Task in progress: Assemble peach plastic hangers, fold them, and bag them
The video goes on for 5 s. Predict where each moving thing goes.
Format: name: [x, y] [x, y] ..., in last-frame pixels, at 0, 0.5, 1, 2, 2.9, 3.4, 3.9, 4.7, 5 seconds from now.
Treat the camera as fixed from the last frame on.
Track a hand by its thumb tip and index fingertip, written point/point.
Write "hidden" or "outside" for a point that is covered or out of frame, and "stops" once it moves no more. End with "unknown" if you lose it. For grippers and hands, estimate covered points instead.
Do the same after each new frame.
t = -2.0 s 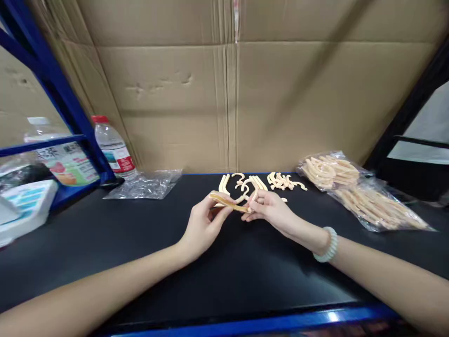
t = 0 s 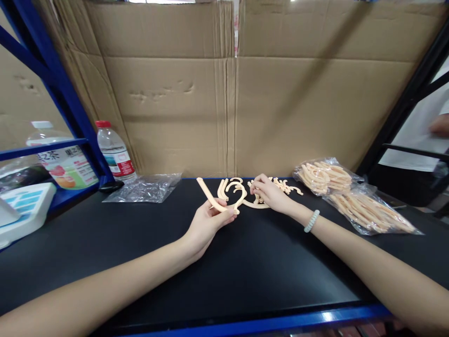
peach plastic hanger arm: [212, 198] [211, 199] [210, 198] [210, 201] [208, 201] [195, 191] [221, 202] [223, 213] [223, 214]
peach plastic hanger hook: [243, 189] [242, 189] [242, 190] [235, 193] [240, 190] [229, 170] [248, 182] [243, 194] [243, 194]
peach plastic hanger arm: [253, 186] [253, 187] [257, 184] [252, 191] [248, 194] [253, 197] [265, 207] [262, 213] [262, 212]
left hand: [236, 210]/[227, 205] [235, 209]/[227, 205] [235, 209]/[226, 204] [235, 216]/[221, 205] [235, 216]/[220, 208] [215, 193]/[206, 194] [210, 200]/[206, 197] [207, 213]/[203, 212] [210, 214]/[217, 207]
right hand: [256, 189]/[250, 196] [256, 201]/[252, 205] [264, 175]/[258, 176] [238, 213]/[237, 208] [232, 219]/[235, 214] [261, 198]/[263, 195] [280, 208]/[283, 205] [276, 211]/[280, 210] [274, 213]/[271, 205]

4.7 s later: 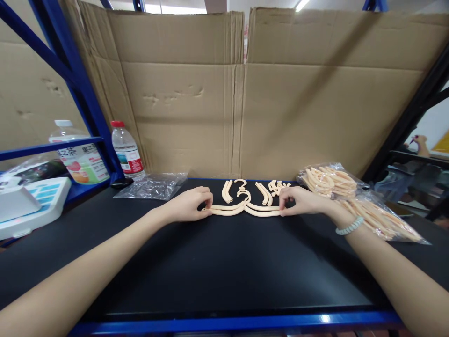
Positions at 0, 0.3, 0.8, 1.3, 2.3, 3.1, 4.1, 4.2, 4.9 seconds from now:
left hand: [212, 211]/[209, 211] [216, 213]/[222, 206] [217, 211]/[221, 211] [215, 209]/[221, 201] [200, 198]/[203, 206] [202, 196]/[206, 205] [206, 198]/[210, 201] [208, 200]/[213, 202] [209, 195]/[218, 194]
right hand: [279, 213]/[284, 212] [278, 215]/[275, 207] [279, 215]/[279, 212] [275, 208]/[274, 202] [287, 182]/[290, 184] [286, 180]/[291, 183] [285, 180]/[290, 184] [286, 180]/[290, 184] [281, 180]/[284, 186]

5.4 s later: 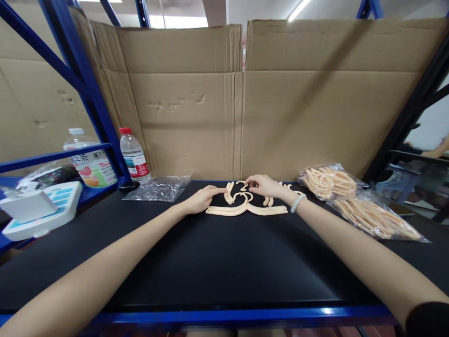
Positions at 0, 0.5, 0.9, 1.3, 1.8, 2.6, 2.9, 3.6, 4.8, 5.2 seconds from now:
peach plastic hanger arm: [227, 192] [221, 190] [216, 186] [232, 188] [226, 199] [226, 208] [227, 211] [226, 207] [222, 202] [222, 201]
peach plastic hanger hook: [242, 183] [241, 183] [243, 174] [258, 188] [252, 189] [255, 191] [254, 193] [256, 194] [247, 193] [247, 193]
left hand: [209, 198]/[228, 192] [215, 198]/[225, 199] [215, 192]/[219, 195] [230, 195]/[231, 196] [231, 209]/[232, 193] [241, 213]/[232, 214] [242, 215]/[234, 218] [245, 216]/[236, 215] [244, 216]/[234, 206] [244, 215]/[233, 206]
right hand: [251, 190]/[245, 187] [245, 192]/[240, 191] [246, 176]/[245, 176] [262, 189]/[259, 190] [253, 205]/[256, 200] [250, 208]/[251, 212] [248, 210]/[254, 214] [246, 211]/[255, 214] [264, 201]/[261, 205] [269, 181]/[266, 184]

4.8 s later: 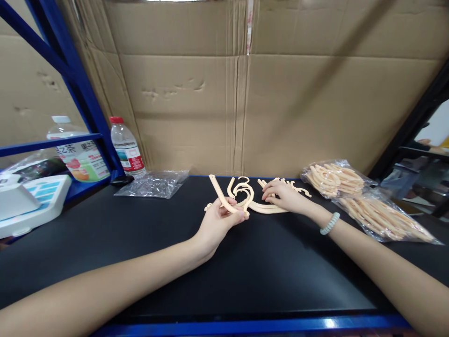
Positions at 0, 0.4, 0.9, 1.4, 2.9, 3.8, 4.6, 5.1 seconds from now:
peach plastic hanger arm: [223, 199] [222, 199] [223, 198] [223, 201] [222, 202] [220, 188] [230, 217] [230, 216]
peach plastic hanger hook: [250, 190] [250, 189] [249, 190] [247, 192] [242, 194] [247, 166] [250, 194] [249, 192]
peach plastic hanger arm: [265, 188] [263, 184] [253, 182] [256, 186] [253, 192] [271, 192] [270, 219] [269, 215]
left hand: [247, 215]/[235, 204] [246, 214]/[235, 204] [248, 216]/[236, 204] [249, 216]/[237, 205] [248, 217]/[234, 211] [215, 184]/[208, 180] [215, 214]/[215, 217] [218, 214]/[216, 216]
right hand: [267, 198]/[263, 202] [273, 177]/[270, 180] [265, 197]/[266, 186] [256, 205]/[254, 204] [251, 215]/[250, 210] [282, 193]/[282, 189] [284, 221]/[288, 216] [283, 217]/[289, 214]

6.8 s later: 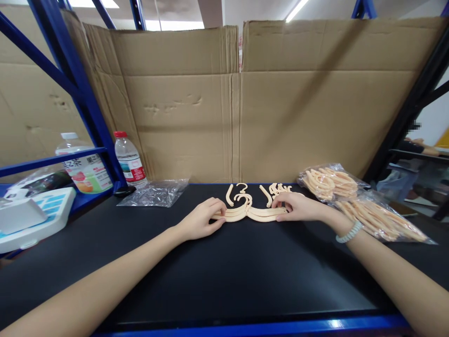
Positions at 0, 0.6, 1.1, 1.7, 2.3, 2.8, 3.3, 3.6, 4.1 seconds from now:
peach plastic hanger arm: [228, 196] [228, 196] [228, 196] [227, 195] [219, 183] [223, 206] [225, 208] [227, 211] [224, 208]
peach plastic hanger hook: [245, 185] [245, 185] [245, 185] [240, 185] [244, 162] [252, 184] [250, 189] [251, 191] [254, 189]
left hand: [223, 219]/[225, 219] [216, 205]/[220, 204] [215, 200]/[216, 200] [229, 192]/[226, 188] [222, 185]/[220, 186] [232, 211]/[227, 209] [234, 214]/[228, 214] [236, 217]/[232, 216] [236, 214]/[229, 212]
right hand: [278, 219]/[275, 212] [278, 198]/[276, 201] [277, 191]/[274, 193] [238, 188]/[242, 188] [240, 171]/[241, 175] [248, 207]/[250, 212] [247, 212]/[251, 215] stops

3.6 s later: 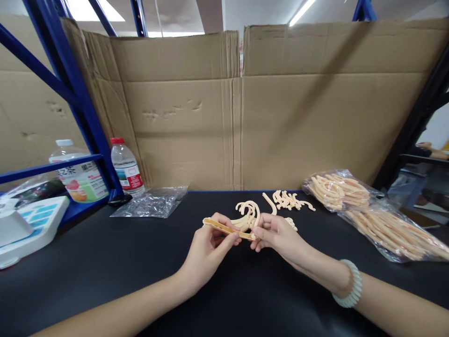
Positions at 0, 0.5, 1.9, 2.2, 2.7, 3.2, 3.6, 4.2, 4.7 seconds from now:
peach plastic hanger arm: [228, 230] [225, 228] [216, 221] [217, 221] [218, 223] [218, 222] [221, 225] [220, 224] [218, 227]
peach plastic hanger hook: [256, 206] [260, 205] [242, 206] [244, 207] [243, 210] [236, 214] [240, 219] stops
peach plastic hanger arm: [271, 202] [271, 202] [272, 193] [247, 199] [257, 209] [256, 211] [258, 211] stops
left hand: [238, 233]/[234, 232] [239, 230]/[231, 227] [242, 233]/[234, 229] [244, 235]/[235, 230] [246, 240]/[233, 231] [247, 242]/[234, 232] stops
right hand: [249, 229]/[257, 233] [247, 226]/[258, 231] [274, 194]/[271, 191] [263, 209]/[258, 209] [249, 233]/[251, 231] [248, 239]/[247, 232] [249, 240]/[247, 231] [250, 240]/[249, 234] [251, 240]/[251, 236]

